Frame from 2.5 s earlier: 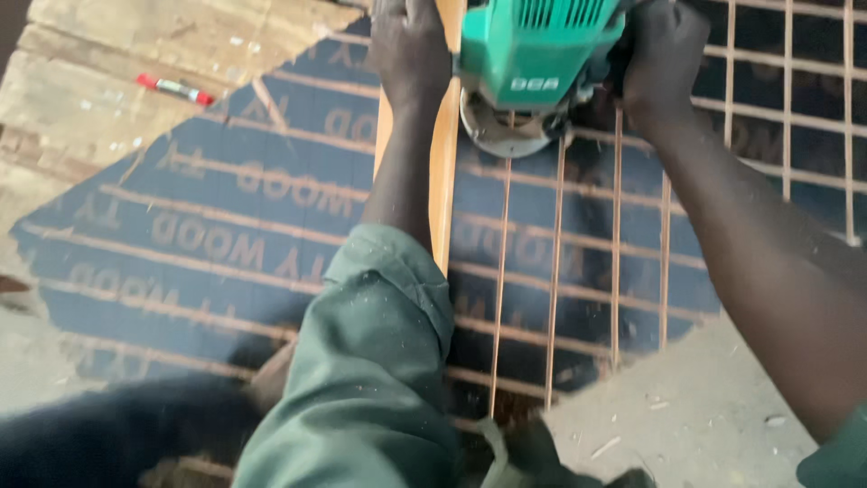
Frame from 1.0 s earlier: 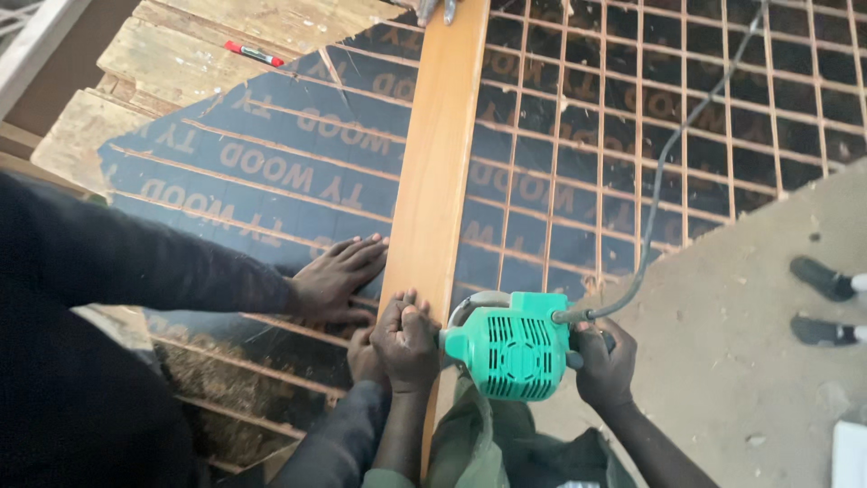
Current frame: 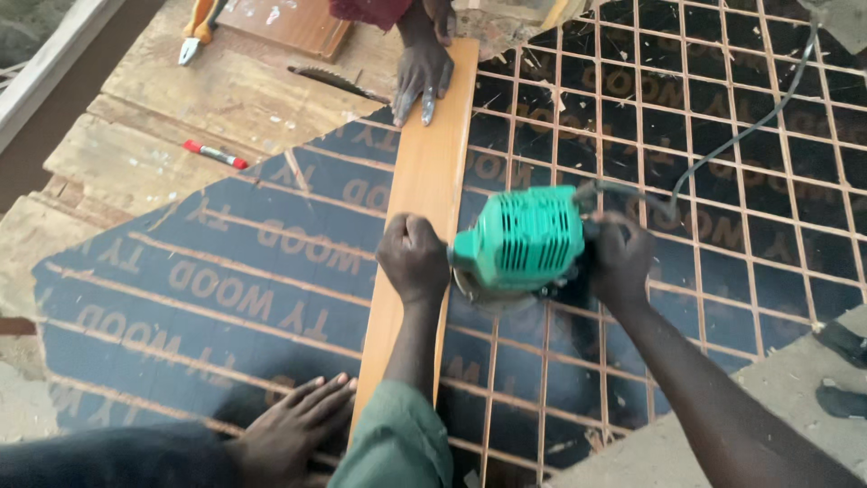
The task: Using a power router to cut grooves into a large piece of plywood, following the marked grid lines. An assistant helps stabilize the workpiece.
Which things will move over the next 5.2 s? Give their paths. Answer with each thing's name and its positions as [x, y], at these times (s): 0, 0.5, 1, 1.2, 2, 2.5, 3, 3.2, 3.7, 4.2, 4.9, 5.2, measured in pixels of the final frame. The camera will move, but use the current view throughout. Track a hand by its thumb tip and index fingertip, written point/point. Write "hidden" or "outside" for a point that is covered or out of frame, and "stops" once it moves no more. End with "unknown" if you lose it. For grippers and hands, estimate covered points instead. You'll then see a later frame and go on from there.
green power router: [522, 247] [530, 84] [527, 13] [534, 3] [537, 249] [549, 366] [562, 386] [554, 374] [536, 377] [543, 376] [512, 256] [483, 90]
large black grooved plywood sheet: [522, 271] [522, 271] [522, 271] [522, 271] [522, 271] [522, 271] [533, 252] [541, 244] [521, 265] [524, 257] [501, 269] [501, 269]
left hand: [412, 222]/[421, 236] [440, 62]/[440, 67] outside outside [421, 251]/[421, 252] [419, 357]/[434, 381] [458, 370]/[468, 403] [440, 359]/[439, 395] [418, 349]/[409, 388] [419, 346]/[418, 383] [397, 229]/[411, 264] [377, 50]/[385, 65]
right hand: [604, 217]/[589, 239] [604, 58]/[616, 85] outside outside [612, 212]/[624, 249] [690, 397]/[688, 385] [662, 410]/[640, 410] [655, 399]/[646, 410] [659, 395]/[654, 399] [670, 404]/[649, 400] [609, 237]/[596, 220] [565, 64]/[556, 68]

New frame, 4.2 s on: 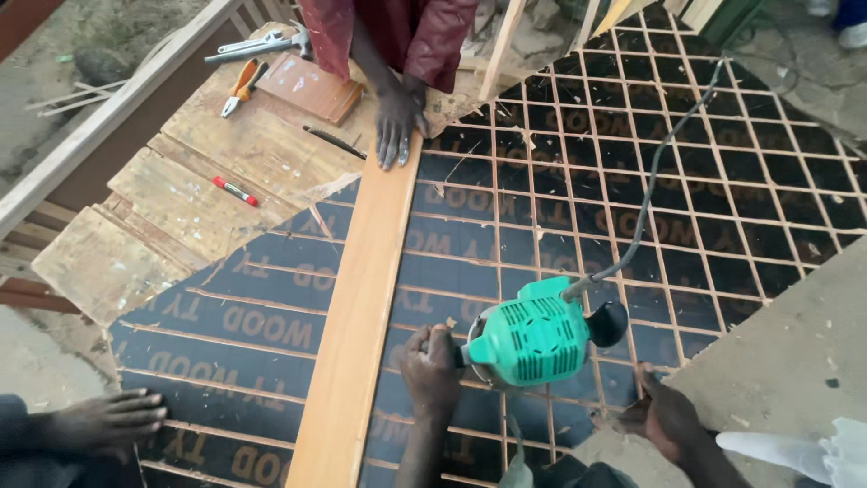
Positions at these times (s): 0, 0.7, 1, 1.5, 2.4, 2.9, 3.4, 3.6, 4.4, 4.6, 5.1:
green power router: [531, 339] [499, 259] [461, 139] [463, 124] [456, 129] [456, 133] [455, 134] [458, 144] [455, 338] [457, 375] [453, 396]
large black grooved plywood sheet: [515, 264] [500, 282] stops
left hand: [438, 330]/[441, 357] [412, 247]/[424, 273] [381, 122]/[387, 131] [392, 107]/[407, 120] [388, 109]/[397, 115] [392, 104]/[400, 128] [390, 109]/[399, 129] [392, 118]/[402, 137] [372, 313]/[370, 343] [370, 349]/[380, 371] [367, 362]/[373, 387]
right hand: [646, 364]/[634, 368] [572, 236]/[561, 224] [521, 112]/[515, 115] [517, 106]/[515, 117] [503, 114]/[505, 129] [507, 119]/[510, 137] [506, 120]/[508, 142] [515, 125]/[519, 141] [521, 317]/[537, 340] [522, 352]/[521, 374] [517, 387]/[522, 410]

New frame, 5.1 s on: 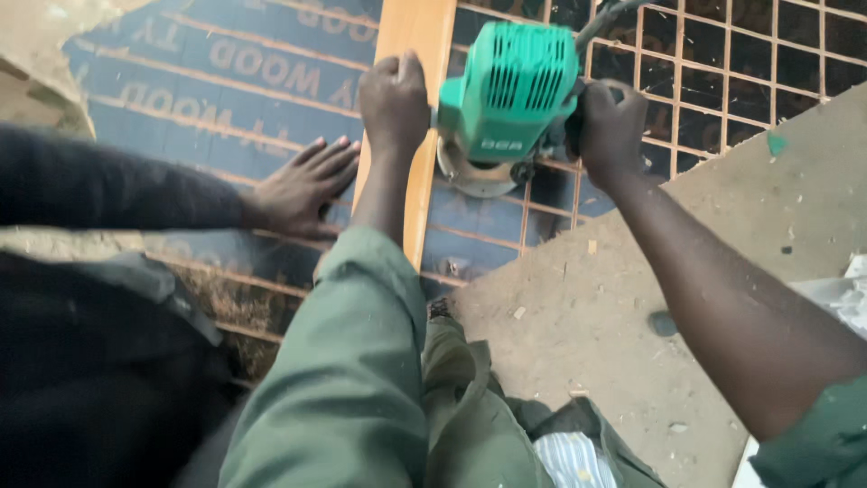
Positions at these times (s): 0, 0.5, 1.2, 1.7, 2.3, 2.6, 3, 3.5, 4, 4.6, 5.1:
green power router: [507, 106] [506, 133] [505, 137] [510, 137] [514, 134] [510, 143] [513, 130] [528, 32] outside outside outside
left hand: [407, 55]/[407, 97] [403, 88]/[407, 119] [404, 98]/[412, 129] [406, 98]/[414, 132] [416, 104]/[407, 139] [412, 113]/[405, 134] [414, 90]/[423, 108] [430, 8]/[429, 24] outside outside outside
right hand: [588, 91]/[590, 118] [585, 120]/[591, 145] [582, 123]/[585, 148] [587, 113]/[599, 136] [589, 117]/[597, 142] [586, 123]/[596, 150] [592, 113]/[600, 142] [610, 2]/[608, 34] outside outside outside

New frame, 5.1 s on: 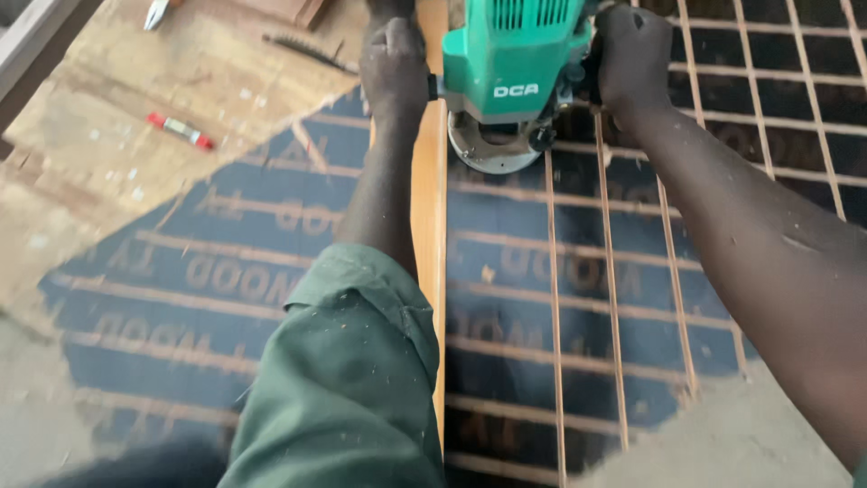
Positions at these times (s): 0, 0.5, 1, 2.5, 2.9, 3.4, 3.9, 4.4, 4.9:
green power router: [512, 65] [527, 331] outside outside outside outside [525, 377] [516, 263] [517, 153]
left hand: [398, 36]/[415, 55] [392, 304]/[413, 320] outside outside outside [377, 479]/outside [394, 386]/[399, 402] [386, 247]/[407, 272] [391, 136]/[412, 163]
right hand: [608, 19]/[627, 50] [641, 305]/[626, 307] outside outside outside [629, 452]/[619, 470] [627, 340]/[614, 365] [608, 214]/[597, 239] [602, 113]/[595, 133]

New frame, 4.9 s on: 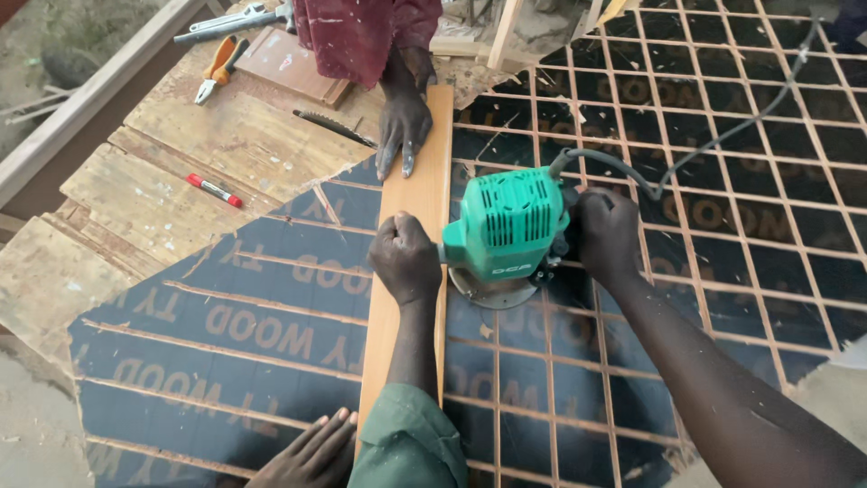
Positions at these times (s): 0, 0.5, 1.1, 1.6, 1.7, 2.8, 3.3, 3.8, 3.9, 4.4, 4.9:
green power router: [508, 230] [507, 153] [507, 75] [506, 45] [510, 36] [511, 223] outside outside outside outside [510, 316]
left hand: [397, 216]/[414, 238] [405, 134]/[417, 144] [411, 65]/[423, 82] [416, 19]/[430, 35] [428, 17]/[439, 29] [398, 191]/[399, 150] [379, 478]/[404, 467] outside outside outside [397, 303]/[395, 288]
right hand: [584, 196]/[579, 213] [580, 123]/[572, 144] [574, 42]/[581, 69] [532, 36]/[538, 55] [529, 33]/[533, 50] [594, 189]/[609, 216] [622, 460]/outside outside outside outside [590, 282]/[592, 308]

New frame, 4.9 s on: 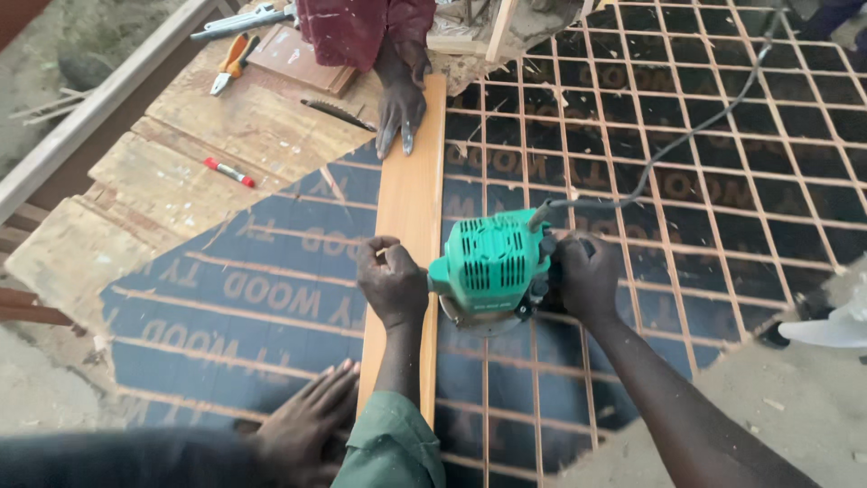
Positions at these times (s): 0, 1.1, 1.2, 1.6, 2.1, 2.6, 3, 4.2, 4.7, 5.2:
green power router: [490, 266] [490, 43] [490, 36] [496, 47] [523, 125] [571, 300] [576, 317] [543, 323] [461, 394] [443, 400]
large black grooved plywood sheet: [528, 251] [528, 251] [528, 251] [528, 251] [528, 251] [528, 251] [528, 251] [518, 273] [499, 274] [490, 320]
left hand: [392, 256]/[391, 244] [411, 13]/[416, 22] [409, 4]/[414, 9] [423, 19]/[429, 25] [422, 91]/[425, 101] [445, 280]/[461, 281] [384, 426]/[394, 351] outside outside outside/[269, 467]
right hand: [559, 236]/[561, 258] [554, 5]/[552, 19] [551, 2]/[550, 13] [552, 18]/[548, 19] [575, 136]/[580, 95] [639, 262]/[651, 286] [648, 285]/[639, 293] [611, 308]/[640, 346] [528, 380]/[524, 383] [524, 397]/[525, 420]

